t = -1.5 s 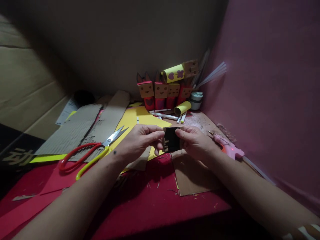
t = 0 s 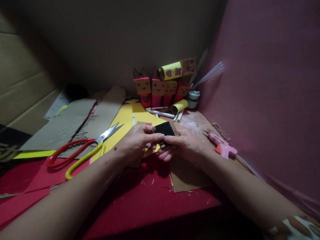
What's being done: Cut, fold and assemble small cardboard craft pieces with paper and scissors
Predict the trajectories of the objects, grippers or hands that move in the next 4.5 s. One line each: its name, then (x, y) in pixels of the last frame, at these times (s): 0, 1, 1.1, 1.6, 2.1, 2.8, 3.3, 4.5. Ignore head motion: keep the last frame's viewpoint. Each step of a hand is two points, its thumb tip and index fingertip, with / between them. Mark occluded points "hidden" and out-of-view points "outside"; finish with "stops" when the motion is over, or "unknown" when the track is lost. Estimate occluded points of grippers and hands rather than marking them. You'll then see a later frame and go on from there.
small folded black and brown cardboard piece: (166, 132) (158, 145) (157, 145) (161, 135) (164, 132) (159, 144) (158, 148) (158, 148)
left hand: (166, 135)/(160, 140) (164, 130)/(159, 141) (163, 128)/(159, 140) (166, 135)/(167, 137) (165, 136)/(166, 139) (163, 132)/(163, 139) (168, 138)/(165, 143) (167, 137)/(166, 143)
right hand: (162, 139)/(156, 140) (157, 148)/(155, 156) (160, 143)/(157, 153) (163, 141)/(159, 151) (164, 146)/(169, 155) (161, 155)/(166, 161) (161, 159)/(166, 164) (162, 160)/(167, 165)

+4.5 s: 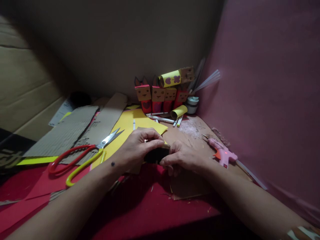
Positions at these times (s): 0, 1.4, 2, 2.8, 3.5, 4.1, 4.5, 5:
small folded black and brown cardboard piece: (158, 154) (162, 139) (156, 129) (158, 146) (161, 150) (162, 156) (162, 156) (164, 146)
left hand: (166, 144)/(165, 149) (162, 149)/(167, 136) (154, 127)/(154, 138) (153, 132)/(160, 129) (159, 132)/(162, 133) (165, 139)/(165, 141) (164, 137)/(161, 141) (167, 145)/(166, 140)
right hand: (161, 167)/(166, 171) (166, 146)/(160, 128) (166, 143)/(165, 125) (176, 127)/(173, 132) (167, 134)/(161, 135) (164, 139)/(164, 145) (166, 138)/(164, 142) (163, 141)/(159, 138)

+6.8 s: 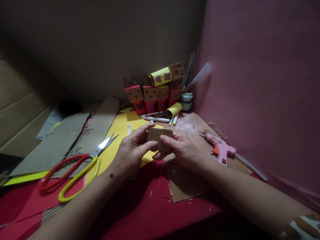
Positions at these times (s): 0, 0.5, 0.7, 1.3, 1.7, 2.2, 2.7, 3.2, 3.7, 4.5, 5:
small folded black and brown cardboard piece: (160, 139) (160, 137) (160, 139) (159, 144) (154, 138) (154, 139) (157, 141) (154, 144) (154, 142) (157, 144) (155, 140)
left hand: (158, 142)/(157, 125) (158, 141)/(156, 120) (156, 137)/(156, 127) (157, 139)/(156, 143) (152, 134)/(148, 139) (156, 139)/(155, 141) (155, 143)/(156, 141) (155, 146)/(163, 140) (155, 150)/(156, 145) (157, 142)/(162, 142) (159, 141)/(158, 137)
right hand: (159, 137)/(152, 135) (160, 139)/(153, 138) (160, 138)/(152, 134) (159, 140)/(151, 139) (163, 133)/(154, 142) (160, 143)/(160, 144) (165, 130)/(153, 134) (164, 131)/(156, 135) (168, 132)/(156, 131) (165, 130)/(155, 134) (158, 147)/(155, 126)

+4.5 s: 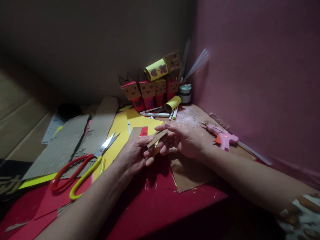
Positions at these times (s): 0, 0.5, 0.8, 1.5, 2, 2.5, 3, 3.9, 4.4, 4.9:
small folded black and brown cardboard piece: (158, 139) (156, 135) (156, 135) (159, 137) (161, 142) (161, 144) (160, 145) (160, 145) (160, 148) (152, 142)
left hand: (157, 137)/(162, 136) (159, 136)/(157, 132) (157, 138)/(158, 128) (156, 138)/(158, 135) (157, 141)/(159, 127) (158, 136)/(160, 135) (153, 137)/(155, 137) (156, 136)/(152, 135) (159, 137)/(156, 142) (152, 134)/(147, 135)
right hand: (163, 124)/(154, 129) (158, 141)/(155, 122) (159, 142)/(150, 129) (160, 134)/(151, 132) (163, 128)/(148, 135) (163, 133)/(148, 138) (162, 137)/(150, 143) (155, 141)/(148, 147) (154, 144)/(148, 144) (154, 146)/(152, 151)

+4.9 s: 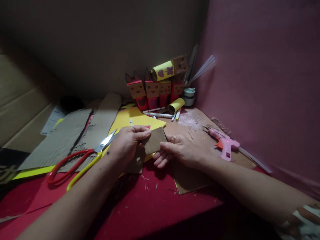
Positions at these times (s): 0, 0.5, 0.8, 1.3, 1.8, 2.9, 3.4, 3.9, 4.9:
small folded black and brown cardboard piece: (155, 141) (158, 141) (163, 131) (164, 130) (164, 132) (165, 139) (164, 138) (169, 135) (166, 139)
left hand: (156, 133)/(151, 134) (157, 132)/(153, 135) (163, 133)/(157, 142) (167, 136)/(159, 151) (170, 143)/(167, 145) (176, 149)/(169, 157) (178, 150)/(171, 162) (167, 138)/(158, 149) (166, 138)/(163, 139)
right hand: (157, 145)/(155, 150) (157, 146)/(155, 145) (162, 136)/(161, 139) (163, 133)/(162, 136) (163, 134)/(161, 129) (167, 128)/(168, 135) (167, 127)/(162, 130) (171, 125)/(170, 129) (167, 133)/(164, 135)

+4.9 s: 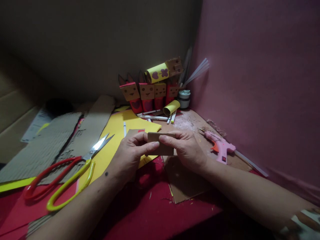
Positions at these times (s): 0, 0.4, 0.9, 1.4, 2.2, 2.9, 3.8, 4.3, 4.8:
small folded black and brown cardboard piece: (161, 144) (155, 142) (150, 138) (152, 145) (151, 149) (154, 146) (152, 145) (159, 144) (160, 146)
left hand: (161, 143)/(157, 144) (156, 138)/(152, 140) (152, 135)/(145, 143) (156, 141)/(152, 141) (152, 134)/(152, 135) (155, 135)/(154, 145) (152, 133)/(153, 143) (159, 146)/(155, 152) (160, 148)/(151, 157)
right hand: (161, 138)/(158, 140) (158, 138)/(152, 139) (153, 143)/(153, 158) (151, 147)/(159, 166) (155, 144)/(156, 154) (149, 151)/(151, 163) (154, 144)/(148, 151) (158, 139)/(154, 138) (159, 139)/(159, 145)

